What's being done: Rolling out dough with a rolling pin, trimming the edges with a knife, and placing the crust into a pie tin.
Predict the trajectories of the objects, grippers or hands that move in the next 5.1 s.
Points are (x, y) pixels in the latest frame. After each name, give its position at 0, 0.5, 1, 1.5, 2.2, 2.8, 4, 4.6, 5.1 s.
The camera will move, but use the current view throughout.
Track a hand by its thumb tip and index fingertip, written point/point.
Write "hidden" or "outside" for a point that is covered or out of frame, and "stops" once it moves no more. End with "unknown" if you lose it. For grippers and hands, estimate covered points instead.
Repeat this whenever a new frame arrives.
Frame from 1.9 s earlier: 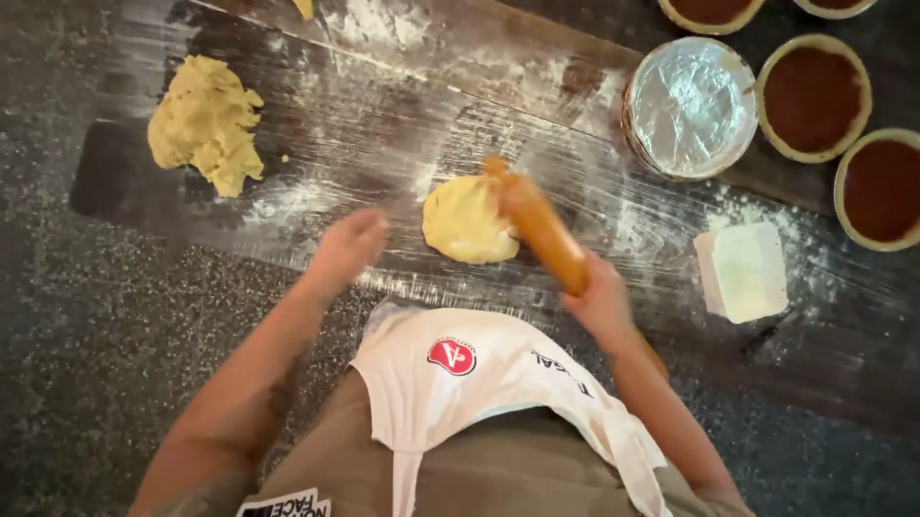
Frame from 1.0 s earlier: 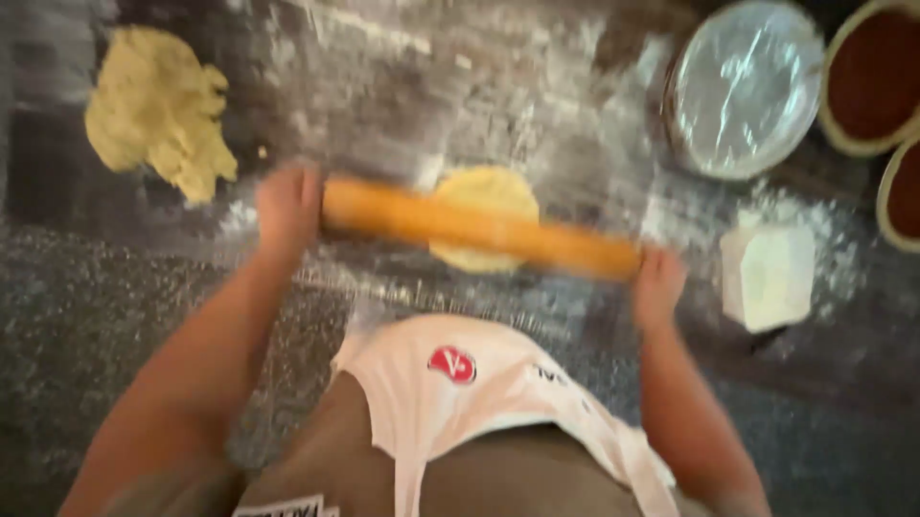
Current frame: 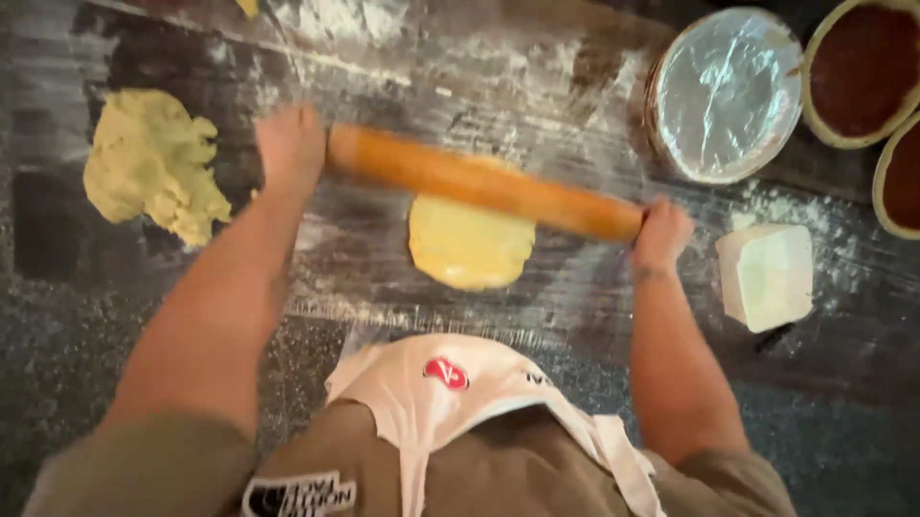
wooden rolling pin: (483, 184) (487, 166) (499, 139) (491, 172) (460, 263) (458, 267) (562, 269) (608, 298) (481, 257)
flat round sheet of dough: (471, 224) (471, 224) (471, 224) (471, 224) (471, 224) (471, 224) (471, 224) (434, 247) (517, 247)
left hand: (312, 113)/(305, 125) (319, 81)/(313, 101) (329, 31)/(323, 51) (322, 79)/(323, 98) (299, 198)/(290, 215) (295, 197)/(286, 221) (444, 130)/(450, 132) (385, 221)/(375, 220) (310, 192)/(317, 187)
right hand: (660, 200)/(641, 222) (661, 195)/(648, 210) (667, 178)/(656, 195) (652, 224)/(646, 229) (619, 283)/(610, 301) (616, 282)/(610, 293) (552, 292)/(575, 267) (585, 329)/(623, 282) (609, 290)/(618, 286)

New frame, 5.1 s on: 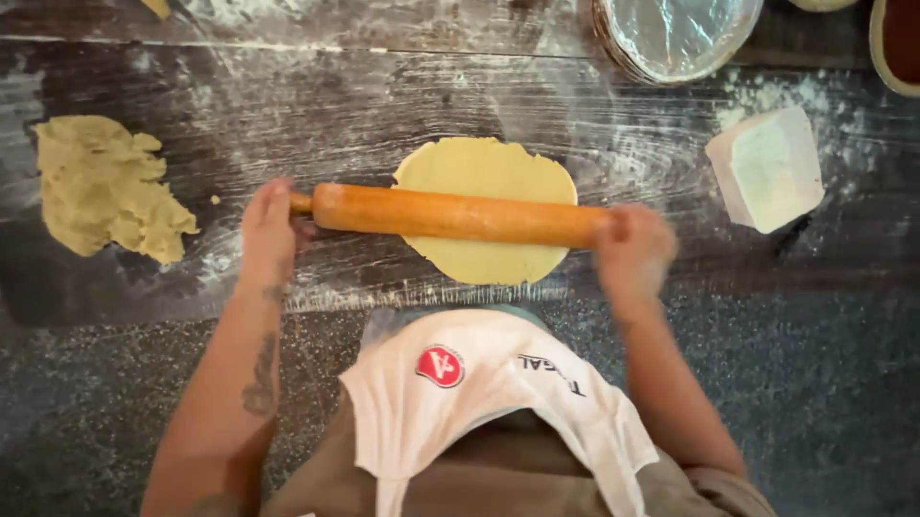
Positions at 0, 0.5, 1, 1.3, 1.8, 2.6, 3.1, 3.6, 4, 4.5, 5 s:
wooden rolling pin: (463, 217) (495, 181) (493, 169) (499, 150) (513, 124) (515, 116) (519, 101) (472, 229) (498, 141) (504, 133) (492, 135)
flat round sheet of dough: (484, 210) (484, 210) (484, 210) (484, 210) (484, 210) (484, 210) (484, 210) (484, 210) (484, 210) (484, 210) (491, 180)
left hand: (279, 189)/(287, 184) (324, 102)/(318, 122) (325, 97)/(320, 109) (324, 58)/(322, 77) (333, 26)/(329, 46) (338, 7)/(340, 36) (336, 60)/(331, 81) (314, 153)/(305, 173) (325, 39)/(326, 54) (327, 36)/(327, 49) (396, 205)/(377, 202)
right hand: (603, 221)/(612, 215) (666, 199)/(665, 205) (664, 206)/(656, 224) (672, 181)/(669, 192) (685, 153)/(678, 165) (683, 159)/(673, 178) (693, 137)/(682, 153) (630, 254)/(625, 263) (670, 176)/(657, 191) (665, 184)/(662, 190) (562, 260)/(564, 262)

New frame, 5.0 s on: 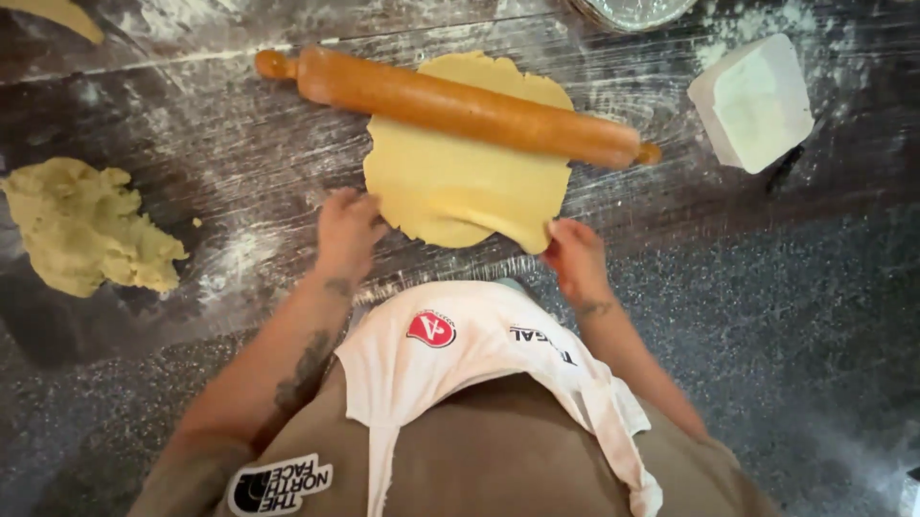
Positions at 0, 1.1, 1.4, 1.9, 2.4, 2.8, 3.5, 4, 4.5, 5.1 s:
wooden rolling pin: (463, 109) (463, 109) (463, 109) (463, 109) (463, 109) (467, 116) (564, 160) (384, 161) (400, 104) (401, 61)
flat round sheet of dough: (469, 155) (460, 168) (457, 168) (463, 167) (463, 168) (454, 178) (416, 165) (424, 155) stops
left hand: (376, 195)/(358, 193) (432, 217)/(423, 208) (418, 217)/(412, 201) (396, 180)/(395, 171) (389, 179)/(389, 169) (417, 137)/(413, 133) (345, 169)/(347, 171) (194, 187)/(191, 174) (197, 77)/(203, 112) (182, 20)/(188, 50)
right hand: (552, 223)/(555, 225) (505, 254)/(510, 247) (467, 294)/(467, 236) (551, 183)/(560, 178) (554, 183)/(558, 190) (498, 146)/(498, 87) (591, 210)/(606, 152) (522, 154)/(529, 139) (598, 74)/(596, 97) (592, 46)/(600, 47)

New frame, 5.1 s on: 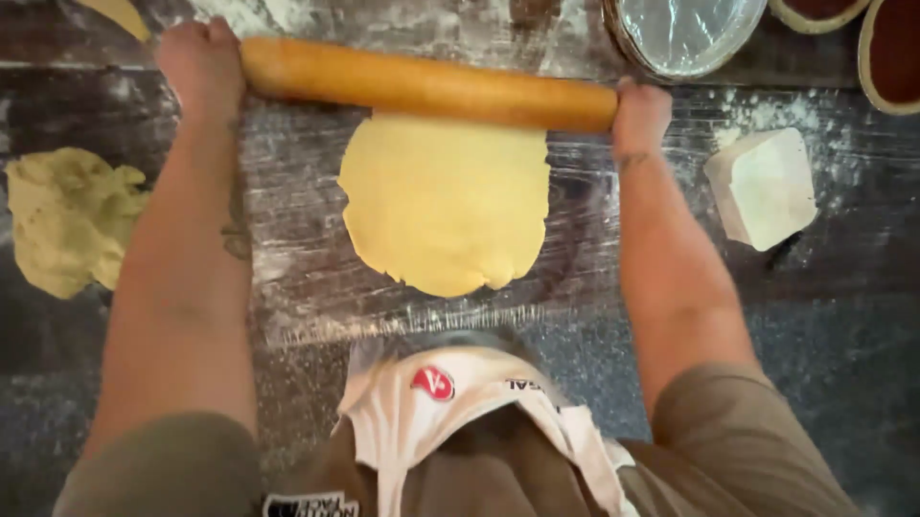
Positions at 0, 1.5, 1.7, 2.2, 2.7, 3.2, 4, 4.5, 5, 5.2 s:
wooden rolling pin: (431, 88) (430, 145) (430, 145) (441, 148) (437, 277) (432, 261) (652, 218) (641, 229) stops
flat round sheet of dough: (446, 190) (446, 190) (446, 190) (446, 190) (446, 190) (446, 190) (448, 181) (404, 206) (309, 260) (315, 243)
left hand: (215, 18)/(215, 47) (445, 320)/(445, 277) (458, 332)/(468, 279) (225, 116)/(224, 119) (252, 262)/(250, 281) (248, 235)/(253, 255) (410, 112)/(391, 101) (332, 199)/(324, 200) (218, 307)/(227, 296) (215, 285)/(224, 274)
right hand: (616, 98)/(623, 100) (477, 321)/(476, 273) (479, 329)/(477, 276) (621, 130)/(628, 164) (607, 255)/(606, 274) (608, 233)/(613, 243) (655, 258)/(683, 217) (722, 166)/(718, 159) (574, 172)/(619, 153) (422, 246)/(426, 209)

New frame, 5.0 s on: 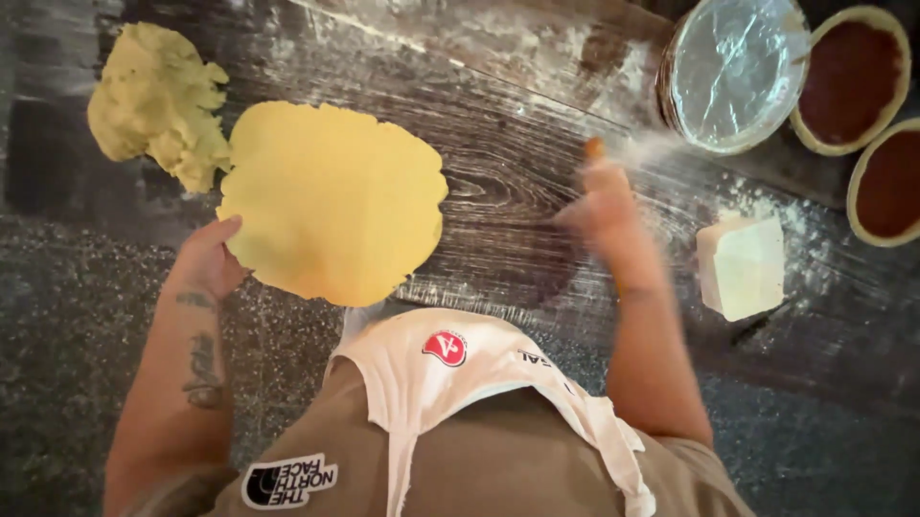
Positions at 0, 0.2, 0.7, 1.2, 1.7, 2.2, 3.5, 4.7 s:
wooden rolling pin: (630, 273) (630, 273) (630, 273) (630, 273) (640, 264) (517, 195) (456, 204) (509, 239)
flat round sheet of dough: (332, 201) (337, 191) (359, 182) (479, 52) (477, 158) stops
left hand: (241, 210)/(250, 204) (239, 193)/(248, 188) (302, 168)/(304, 162) (413, 71)/(417, 60) (415, 167)/(406, 159) (319, 125)/(314, 117) (301, 139)/(292, 163) (405, 132)/(402, 130)
right hand: (595, 196)/(637, 193) (447, 216)/(459, 187) (439, 190)/(449, 180) (550, 115)/(548, 113) (605, 259)/(636, 229) (507, 212)/(506, 163) (618, 214)/(610, 231) (513, 276)/(533, 221)

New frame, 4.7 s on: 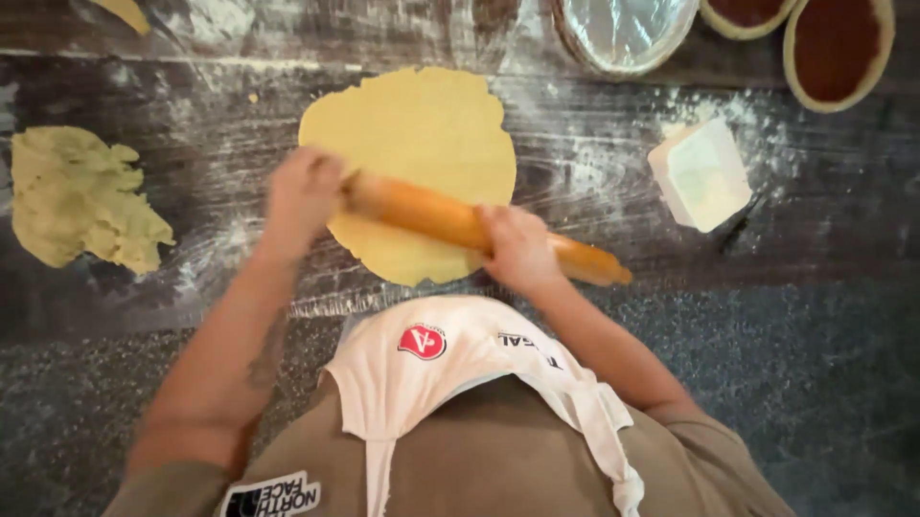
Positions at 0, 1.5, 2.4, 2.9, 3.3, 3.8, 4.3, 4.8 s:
wooden rolling pin: (471, 228) (611, 202) (418, 167) (401, 128) (400, 138) (401, 182) (488, 209) (616, 207)
flat round sheet of dough: (410, 169) (380, 193) (387, 183) (387, 183) (387, 183) (387, 183) (387, 183) (394, 186)
left hand: (332, 159)/(332, 159) (307, 222)/(308, 228) (198, 148)/(193, 143) (213, 76)/(215, 107) (216, 101)/(212, 130) (225, 148)/(225, 172) (345, 133)/(325, 110) (361, 168)/(329, 121)
right hand: (486, 263)/(486, 204) (482, 182)/(478, 175) (421, 197)/(412, 139) (581, 111)/(577, 131) (567, 130)/(565, 146) (558, 173)/(561, 192) (477, 241)/(486, 187) (572, 206)/(595, 177)

